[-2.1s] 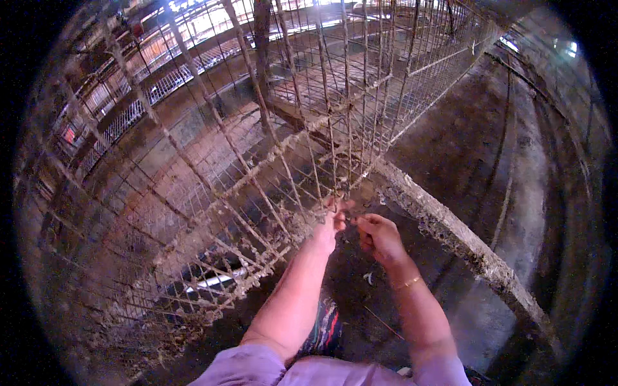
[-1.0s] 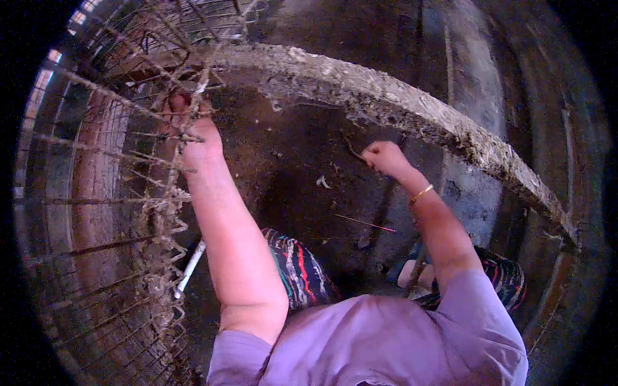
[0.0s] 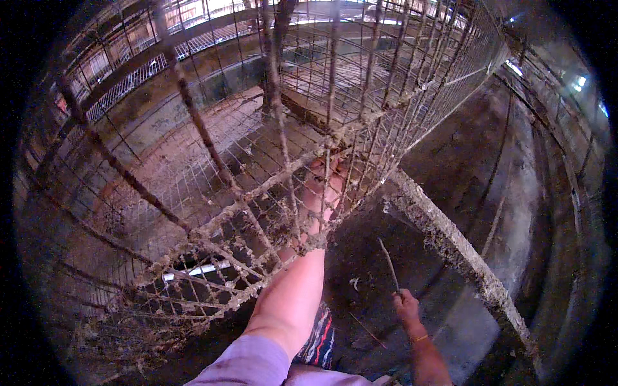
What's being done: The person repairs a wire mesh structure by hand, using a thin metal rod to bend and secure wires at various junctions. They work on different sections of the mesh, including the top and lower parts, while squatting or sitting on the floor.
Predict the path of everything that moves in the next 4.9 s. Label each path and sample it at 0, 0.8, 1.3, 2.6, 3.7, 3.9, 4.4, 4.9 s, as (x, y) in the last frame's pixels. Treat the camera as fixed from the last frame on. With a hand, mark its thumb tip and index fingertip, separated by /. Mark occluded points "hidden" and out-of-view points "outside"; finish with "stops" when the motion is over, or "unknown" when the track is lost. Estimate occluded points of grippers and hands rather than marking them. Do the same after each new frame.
thin hooked metal rod: (393, 274) (382, 234) (377, 226) (344, 249) (343, 243) (330, 246) (338, 241) (339, 243)
left hand: (331, 166)/(327, 154) (331, 164)/(324, 154) (330, 164)/(322, 154) (320, 167)/(311, 157) (329, 170)/(320, 160) (327, 169)/(317, 160) (318, 170)/(322, 162) (309, 172)/(320, 163)
right hand: (396, 297)/(398, 296) (386, 239)/(390, 233) (378, 234)/(382, 226) (346, 269)/(351, 264) (343, 266)/(340, 267) (329, 265)/(320, 272) (340, 254)/(335, 267) (339, 256)/(335, 269)

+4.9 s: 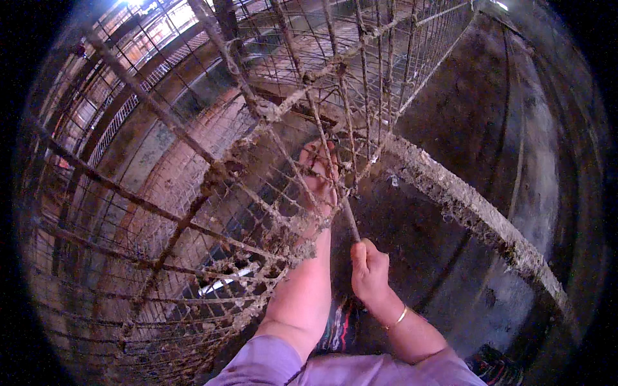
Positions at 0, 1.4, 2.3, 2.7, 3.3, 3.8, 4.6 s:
thin hooked metal rod: (353, 229) (360, 217) (364, 239) (361, 232) (384, 216) (406, 193) (410, 178)
left hand: (306, 159)/(317, 146) (318, 160)/(331, 153) (328, 153)/(335, 142) (327, 151)/(333, 139) (331, 158)/(336, 144) (329, 147)/(340, 138) (333, 164)/(332, 153)
right hand: (355, 243)/(355, 256) (362, 226)/(363, 239) (375, 241)/(366, 277) (362, 242)/(354, 266) (392, 223)/(389, 254) (418, 206)/(422, 220) (440, 209)/(446, 203)

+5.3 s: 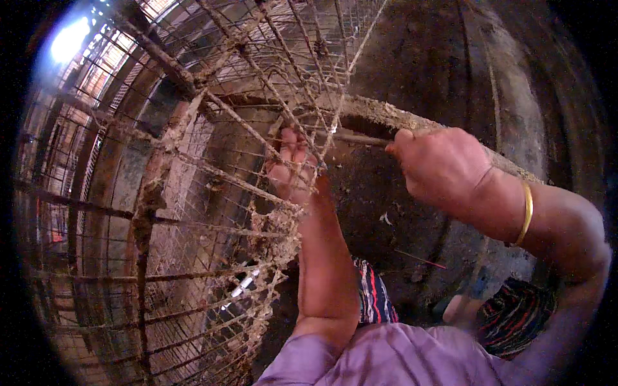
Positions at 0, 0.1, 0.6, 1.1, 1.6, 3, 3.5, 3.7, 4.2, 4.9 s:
thin hooked metal rod: (379, 143) (373, 163) (355, 193) (351, 206) (333, 223) (345, 223) (369, 186) (364, 186) (388, 166) (398, 160)
left hand: (270, 157)/(278, 135) (281, 154)/(284, 134) (279, 153)/(289, 135) (280, 150)/(285, 132) (298, 169)/(294, 148) (324, 165)/(340, 159) (310, 160)/(320, 150) (277, 154)/(285, 142) (288, 152)/(292, 137) (284, 154)/(294, 129)
right hand: (406, 163)/(411, 160) (392, 176)/(404, 177) (364, 198)/(376, 218) (360, 210)/(368, 230) (344, 222)/(354, 253) (354, 224)/(357, 253) (376, 196)/(381, 199) (378, 199)/(373, 196) (397, 184)/(389, 165) (435, 181)/(423, 163)

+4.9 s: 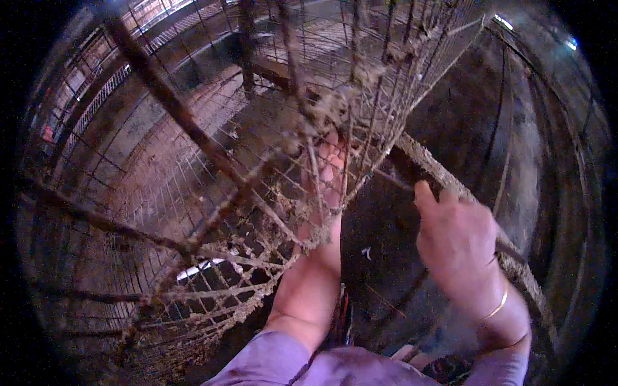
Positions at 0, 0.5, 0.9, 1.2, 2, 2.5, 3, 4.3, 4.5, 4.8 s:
thin hooked metal rod: (409, 189) (413, 219) (404, 203) (398, 204) (392, 211) (397, 201) (396, 208) (362, 219) (347, 222) (328, 234)
left hand: (307, 150)/(323, 133) (328, 141)/(330, 131) (323, 141)/(328, 129) (322, 144)/(336, 132) (322, 154)/(331, 149) (325, 141)/(340, 129) (320, 140)/(330, 129) (349, 166)/(356, 189) (340, 169)/(344, 198) (318, 189)/(337, 200)
right hand: (435, 216)/(429, 198) (427, 233)/(428, 222) (410, 214)/(414, 202) (405, 214)/(406, 203) (400, 223)/(400, 219) (406, 211)/(405, 210) (402, 215)/(410, 219) (369, 228)/(369, 237) (350, 226)/(345, 243) (334, 234)/(329, 252)

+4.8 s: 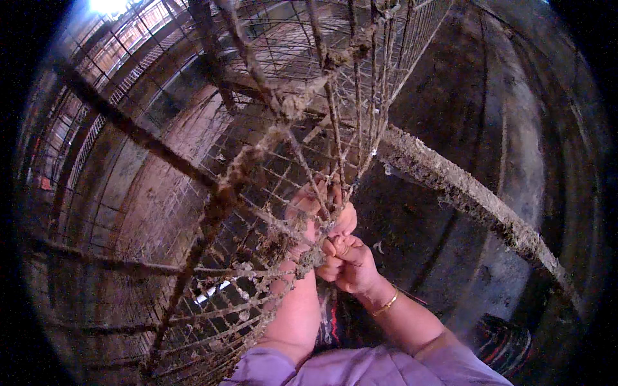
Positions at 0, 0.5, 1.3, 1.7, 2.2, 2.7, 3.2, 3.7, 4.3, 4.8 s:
thin hooked metal rod: (333, 236) (337, 240) (360, 222) (370, 214) (374, 212) (386, 219) (355, 233) (379, 238) (405, 243) (426, 296)
left hand: (316, 194)/(336, 202) (345, 176)/(364, 172) (361, 162)/(363, 172) (354, 156)/(355, 161) (337, 149)/(340, 166) (330, 162)/(337, 189) (346, 154)/(359, 178) (358, 179)/(357, 177) (268, 168)/(283, 155) (256, 164)/(274, 169)
right hand: (339, 236)/(338, 254) (347, 239)/(342, 265) (361, 229)/(352, 257) (375, 217)/(375, 246) (379, 219)/(384, 238) (391, 227)/(407, 233) (358, 234)/(355, 252) (342, 232)/(338, 252) (408, 254)/(407, 272) (454, 307)/(463, 311)

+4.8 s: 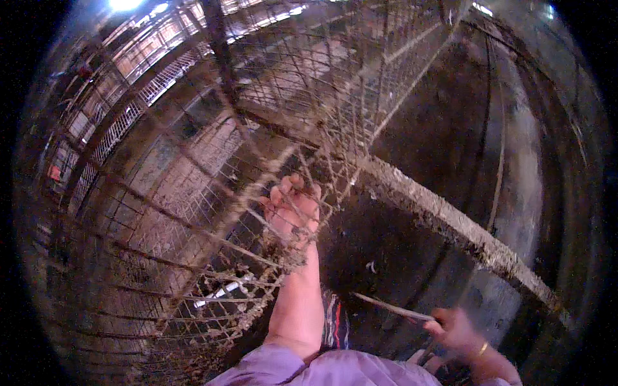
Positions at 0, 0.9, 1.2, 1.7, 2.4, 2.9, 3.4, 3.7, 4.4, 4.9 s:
thin hooked metal rod: (404, 312) (451, 345) (455, 333) (454, 287) (452, 282) stops
thin piece of tie wire: hidden hidden hidden hidden (392, 255) (388, 258) (390, 264) (440, 258) (458, 252) (469, 247)
left hand: (262, 195)/(276, 201) (388, 217)/(387, 219) (378, 297)/(376, 294) (392, 306)/(393, 300) (422, 271)/(427, 270) (414, 266)/(418, 266) (419, 269)/(420, 268) (409, 264)/(409, 262) (384, 249)/(386, 240) (443, 254)/(446, 251)
right hand: (424, 324)/(434, 328) (473, 345)/(477, 341) (472, 335)/(479, 331) (471, 299)/(471, 295) (464, 278)/(464, 274) (464, 272)/(464, 267) (470, 270)/(466, 265) (467, 259)/(467, 256) (513, 253)/(509, 256) (488, 246)/(483, 247)

